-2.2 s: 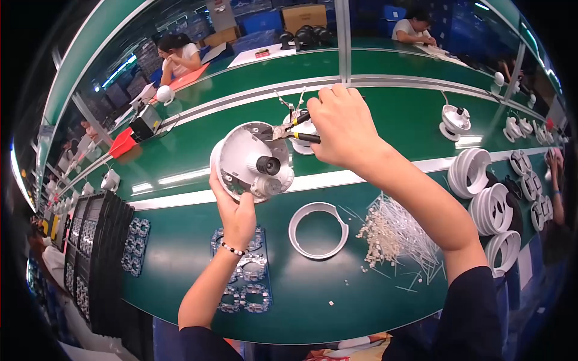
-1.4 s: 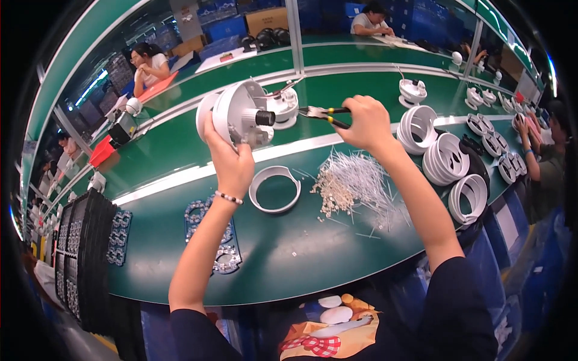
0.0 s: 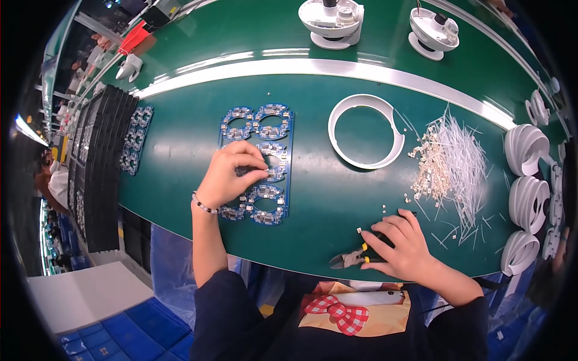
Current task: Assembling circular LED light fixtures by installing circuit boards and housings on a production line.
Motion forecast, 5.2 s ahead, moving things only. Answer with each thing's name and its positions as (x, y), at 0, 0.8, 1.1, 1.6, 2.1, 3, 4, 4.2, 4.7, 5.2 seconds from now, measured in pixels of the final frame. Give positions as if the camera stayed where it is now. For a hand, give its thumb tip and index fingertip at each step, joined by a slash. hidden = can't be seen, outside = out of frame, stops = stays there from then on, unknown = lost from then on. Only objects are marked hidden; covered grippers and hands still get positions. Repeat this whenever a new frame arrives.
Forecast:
left hand: (263, 174)/(263, 166) (354, 199)/(356, 193) (350, 182)/(361, 173) (247, 168)/(248, 157) (243, 162)/(243, 156) (241, 160)/(242, 156) (249, 165)/(250, 157) (250, 162)/(251, 155) (331, 198)/(347, 187) (248, 173)/(251, 165)
right hand: (365, 266)/(367, 235) (371, 268)/(369, 235) stops

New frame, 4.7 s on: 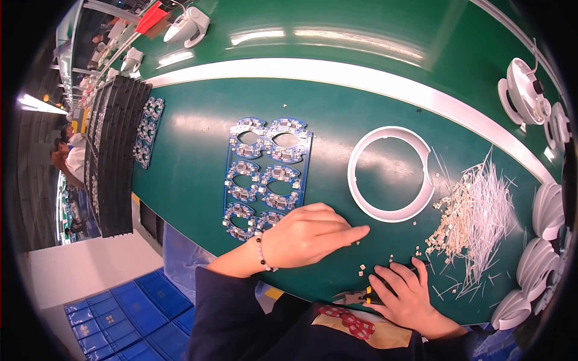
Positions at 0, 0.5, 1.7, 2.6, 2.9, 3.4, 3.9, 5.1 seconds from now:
left hand: (340, 240)/(359, 234) (261, 192)/(263, 186) (253, 190)/(254, 182) (242, 171)/(244, 160) (249, 177)/(248, 170) (269, 170)/(269, 168) (251, 139)/(254, 132) (240, 138)/(241, 136)
right hand: (371, 305)/(373, 278) (371, 304)/(374, 278) (371, 303)/(374, 277) (371, 303)/(373, 277) (372, 304)/(375, 278) (368, 301)/(371, 276) (360, 297)/(358, 275) (357, 302)/(360, 275)

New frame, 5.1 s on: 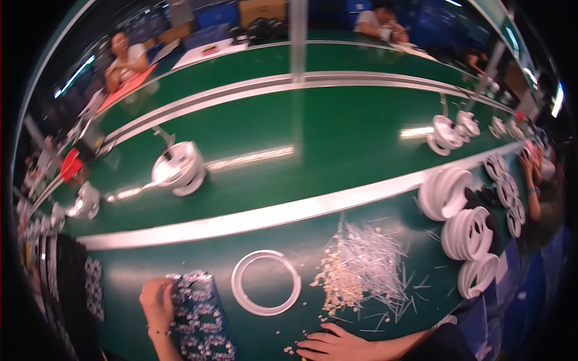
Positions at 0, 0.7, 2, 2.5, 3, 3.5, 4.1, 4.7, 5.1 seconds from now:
yellow and black cutting pliers: outside outside (231, 126) (250, 96) (296, 259) outside outside stops
left hand: (168, 287)/(168, 285) (184, 299)/(181, 294) (177, 300)/(172, 291) (175, 298)/(172, 291) (173, 294)/(170, 287) (166, 311)/(165, 307) (171, 321)/(170, 318) (201, 337)/(204, 332) (183, 332)/(180, 327)
right hand: outside/(300, 350) outside/(308, 351) (249, 124)/(240, 113) (272, 92)/(266, 84) (331, 246)/(315, 222) outside/(287, 349) outside outside outside

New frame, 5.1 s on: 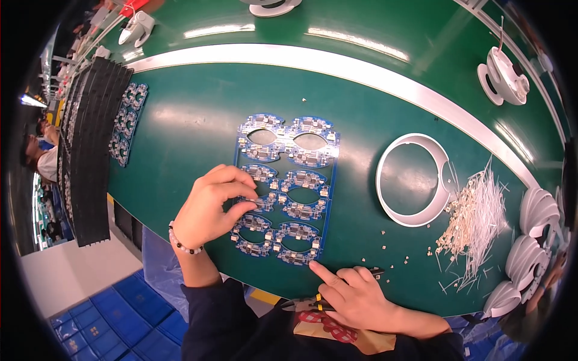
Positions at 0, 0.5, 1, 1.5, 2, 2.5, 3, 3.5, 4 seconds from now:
left hand: (251, 204)/(253, 196) (255, 202)/(254, 200) (290, 215)/(292, 211) (235, 192)/(235, 186) (306, 243)/(318, 238) (252, 233)/(253, 226) (277, 251)/(279, 246) (271, 239)/(273, 234) (268, 239)/(270, 233)

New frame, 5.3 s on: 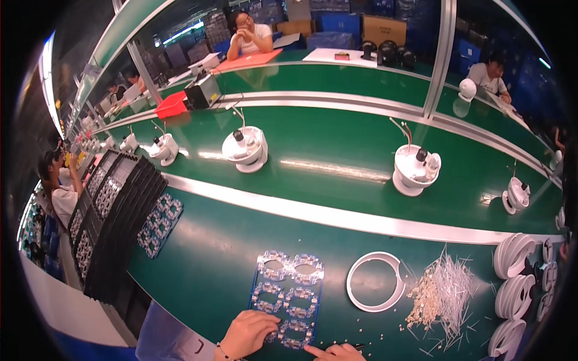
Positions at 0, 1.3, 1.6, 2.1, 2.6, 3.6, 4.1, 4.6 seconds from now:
left hand: (274, 329)/(275, 327) (283, 336)/(284, 331) (279, 338)/(282, 333) (281, 339)/(282, 335) (281, 334)/(284, 328) (292, 330)/(295, 324) (301, 334)/(304, 331) (302, 335)/(306, 331)

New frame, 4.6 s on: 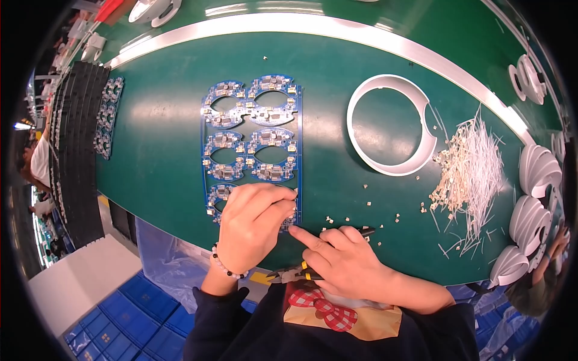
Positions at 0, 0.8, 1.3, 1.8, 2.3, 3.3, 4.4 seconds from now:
yellow and black cutting pliers: (296, 273) (506, 168) outside outside hidden outside outside
left hand: (286, 211)/(290, 206) (281, 223)/(282, 217) (283, 218)/(287, 213) (288, 220)/(289, 215) (291, 217)/(291, 211) (219, 216)/(215, 211) (243, 227)/(243, 221)
right hand: (320, 269)/(316, 258) (496, 173)/(516, 145) outside outside unknown

